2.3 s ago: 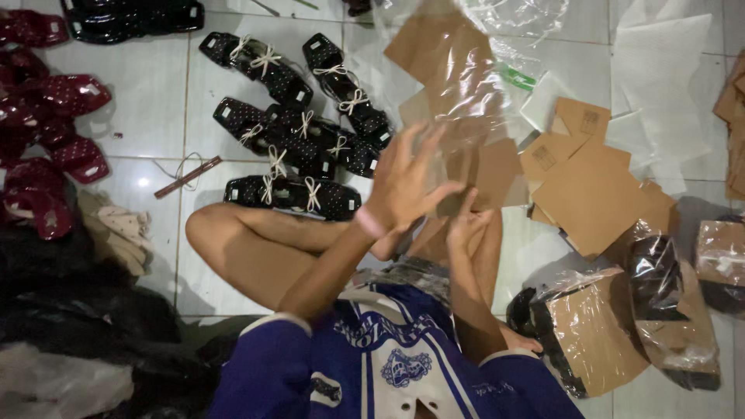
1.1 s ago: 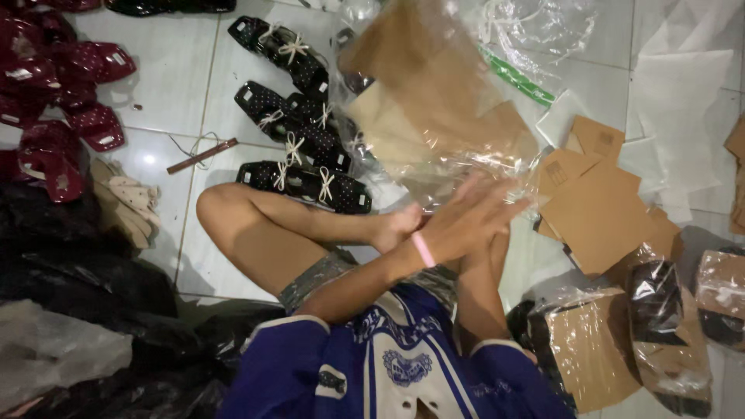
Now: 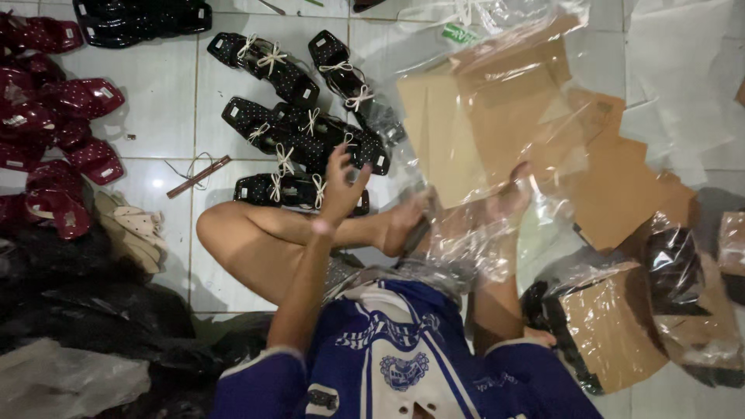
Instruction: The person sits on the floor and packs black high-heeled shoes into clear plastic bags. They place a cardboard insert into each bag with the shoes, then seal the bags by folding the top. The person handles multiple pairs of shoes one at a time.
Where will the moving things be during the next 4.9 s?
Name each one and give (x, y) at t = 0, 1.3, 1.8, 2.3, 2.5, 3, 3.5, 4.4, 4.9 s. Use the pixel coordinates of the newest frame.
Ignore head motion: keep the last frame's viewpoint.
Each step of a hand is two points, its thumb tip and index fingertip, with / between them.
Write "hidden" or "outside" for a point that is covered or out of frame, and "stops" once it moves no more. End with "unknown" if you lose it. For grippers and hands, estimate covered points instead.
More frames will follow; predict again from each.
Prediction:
clear plastic bag with cardboard insert: (489, 134) (480, 147) (469, 148) (497, 156) (472, 162) stops
black dotted shoe with bow: (268, 190) (268, 190) (268, 190) (268, 190) (268, 190) (268, 190) (268, 190) (327, 208) (332, 207)
black dotted shoe with bow: (326, 196) (326, 196) (326, 196) (326, 196) (326, 196) (309, 193) (330, 193) (376, 219) (360, 193)
left hand: (367, 174)/(349, 155) (480, 172)/(490, 118) (411, 159)/(420, 134) (383, 200)/(378, 176) (322, 233)/(317, 216) (283, 245)/(281, 239) (279, 232)/(274, 224) (283, 220)/(293, 214) (325, 224)/(318, 210)
right hand: (518, 167)/(510, 153) (479, 128)/(485, 125) (473, 131)/(481, 132) (438, 208)/(432, 183) (385, 233)/(376, 221) (305, 225)/(311, 180) (324, 206)/(327, 185) (353, 249)/(377, 276) (348, 256)/(348, 260)

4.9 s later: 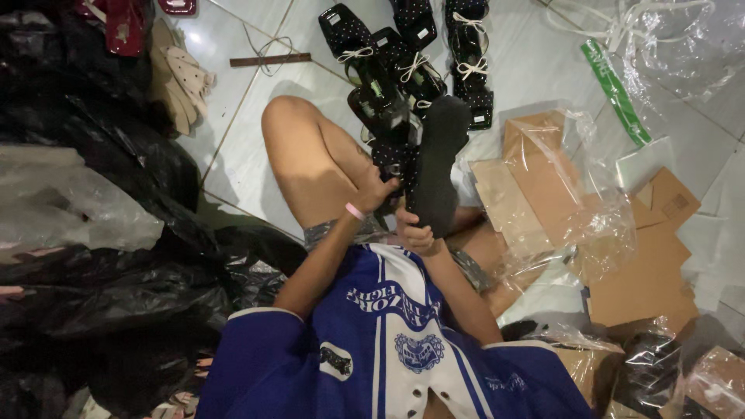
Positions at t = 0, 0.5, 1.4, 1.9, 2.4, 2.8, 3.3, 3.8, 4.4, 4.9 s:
clear plastic bag with cardboard insert: (552, 196) (552, 196) (552, 196) (552, 196) (552, 196) (552, 196) (556, 199) (532, 189) (533, 199) (537, 196)
black dotted shoe with bow: (390, 163) (380, 156) (404, 143) (411, 154) (479, 208) (555, 305) (531, 254) (499, 145) stops
black dotted shoe with bow: (438, 165) (415, 175) (447, 169) (434, 153) (497, 229) (567, 330) (547, 266) (517, 151) (518, 147) (517, 141)
left hand: (403, 177)/(397, 160) (407, 182)/(387, 140) (413, 174)/(393, 132) (432, 203)/(408, 141) (484, 257)/(502, 184) (570, 269)/(598, 245) (539, 250)/(584, 235) (511, 264)/(551, 249) (517, 288)/(553, 271) (517, 275)/(548, 250)
right hand: (416, 217)/(419, 222) (403, 214)/(379, 216) (434, 190)/(454, 161) (407, 210)/(452, 160) (486, 245)/(479, 219) (578, 336)/(550, 301) (573, 260)/(554, 250) (535, 156)/(522, 153) (498, 143)/(539, 153) (501, 149)/(537, 159)

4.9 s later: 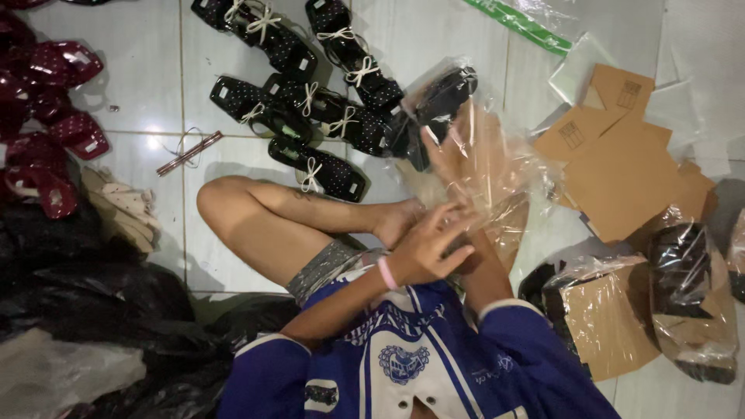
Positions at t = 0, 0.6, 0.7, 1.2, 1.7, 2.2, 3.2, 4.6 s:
black dotted shoe with bow: (256, 109) (256, 109) (256, 109) (255, 116) (234, 137) (238, 147) (247, 155) (247, 155)
black dotted shoe with bow: (318, 170) (318, 170) (318, 170) (332, 171) (358, 179) (345, 145) (306, 158) (306, 158)
black dotted shoe with bow: (298, 95) (298, 95) (298, 95) (298, 95) (298, 95) (298, 95) (298, 95) (318, 126)
black dotted shoe with bow: (353, 126) (353, 126) (353, 126) (353, 126) (353, 126) (353, 126) (328, 114) (368, 138)
left hand: (465, 249)/(478, 215) (289, 163)/(270, 160) (276, 156)/(252, 154) (263, 128)/(250, 122) (253, 152)/(227, 148) (246, 146)/(232, 141) (314, 152)/(304, 147) (342, 181)/(317, 133)
right hand: (425, 124)/(463, 115) (395, 209)/(391, 195) (346, 193)/(350, 167) (350, 175)/(350, 157) (384, 206)/(367, 179) (364, 167)/(360, 142) (342, 151)/(333, 150) (390, 164)/(377, 145)

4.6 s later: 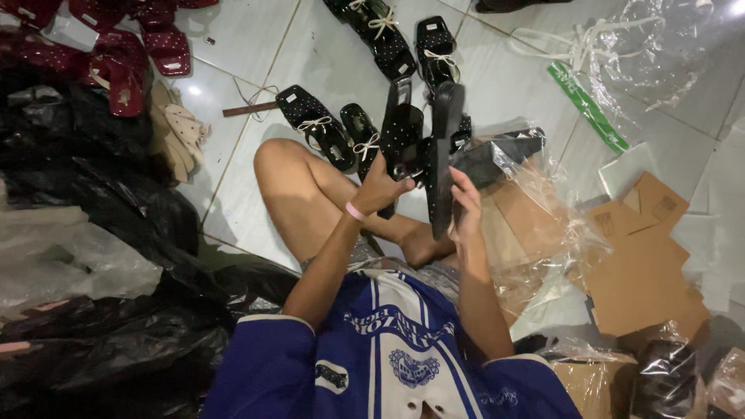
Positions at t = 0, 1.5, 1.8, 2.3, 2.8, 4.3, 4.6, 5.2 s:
clear plastic bag with cardboard insert: (530, 209) (544, 210) (545, 213) (532, 219) (523, 205) (521, 211) stops
black dotted shoe with bow: (314, 126) (314, 126) (314, 126) (314, 126) (314, 126) (314, 126) (296, 123) (321, 121)
black dotted shoe with bow: (362, 140) (362, 140) (362, 140) (362, 140) (362, 140) (362, 140) (362, 140) (393, 151)
black dotted shoe with bow: (400, 130) (532, 292) (532, 213) (503, 195) (491, 183) (466, 181) stops
black dotted shoe with bow: (442, 157) (562, 310) (558, 223) (530, 196) (517, 187) (489, 191) stops
left hand: (416, 184)/(405, 136) (546, 258)/(563, 244) (535, 287)/(559, 278) (519, 319)/(546, 321) (505, 296)/(533, 289) (365, 171)/(360, 164) (319, 132)/(274, 124) (325, 130)/(296, 120)
right hand: (455, 187)/(447, 166) (551, 292)/(527, 288) (538, 238)/(526, 235) (516, 218)/(519, 212) (504, 192)/(546, 186) (543, 273)/(541, 257) (366, 198)/(387, 164) (405, 169)/(414, 146)

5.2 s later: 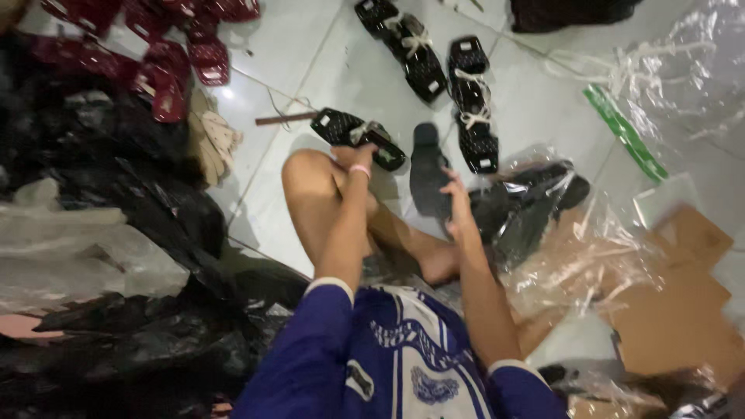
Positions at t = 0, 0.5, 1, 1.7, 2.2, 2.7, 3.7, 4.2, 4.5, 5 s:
black dotted shoe with bow: (359, 137) (403, 148) (419, 177) (438, 175) (457, 178) (441, 186) (475, 202) (618, 336) (566, 301) (548, 240)
black dotted shoe with bow: (428, 172) (442, 153) (469, 168) (474, 183) (485, 201) (519, 214) (487, 228) (637, 380) (587, 329) (566, 257)
left hand: (362, 146)/(335, 134) (410, 174)/(395, 139) (428, 193)/(424, 161) (470, 220)/(441, 171) (490, 254)/(462, 183) (455, 213)/(449, 185) (495, 269)/(483, 211) (606, 322)/(629, 280) (587, 259)/(579, 247) (555, 308)/(607, 268)
right hand: (442, 193)/(451, 170) (456, 189)/(449, 158) (481, 211)/(473, 177) (496, 215)/(498, 201) (504, 233)/(506, 211) (531, 244)/(515, 236) (513, 254)/(525, 239) (657, 380)/(635, 334) (608, 322)/(589, 313) (580, 260)/(565, 254)

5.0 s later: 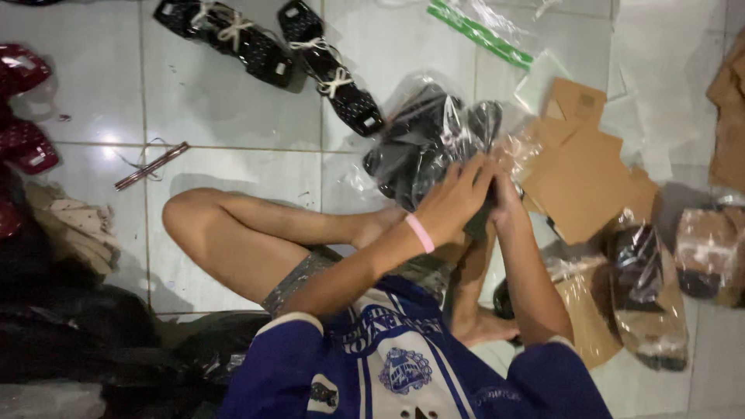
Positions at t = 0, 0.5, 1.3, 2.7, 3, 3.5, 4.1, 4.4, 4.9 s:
clear plastic bag with cardboard insert: (442, 145) (447, 147) (432, 156) (432, 156) (436, 168) (423, 168) (414, 166) stops
left hand: (466, 223)/(491, 165) (419, 221)/(431, 194) (356, 196)/(355, 187) (313, 216)/(312, 213) (329, 217)/(331, 214) (345, 224)/(346, 219) stops
right hand: (488, 158)/(474, 158) (485, 142)/(471, 142) (528, 176)/(532, 171) (476, 224)/(474, 221) (486, 184)/(486, 165) (441, 160)/(445, 154) (433, 162)/(442, 148) (429, 164)/(440, 147) (422, 175)/(468, 159)

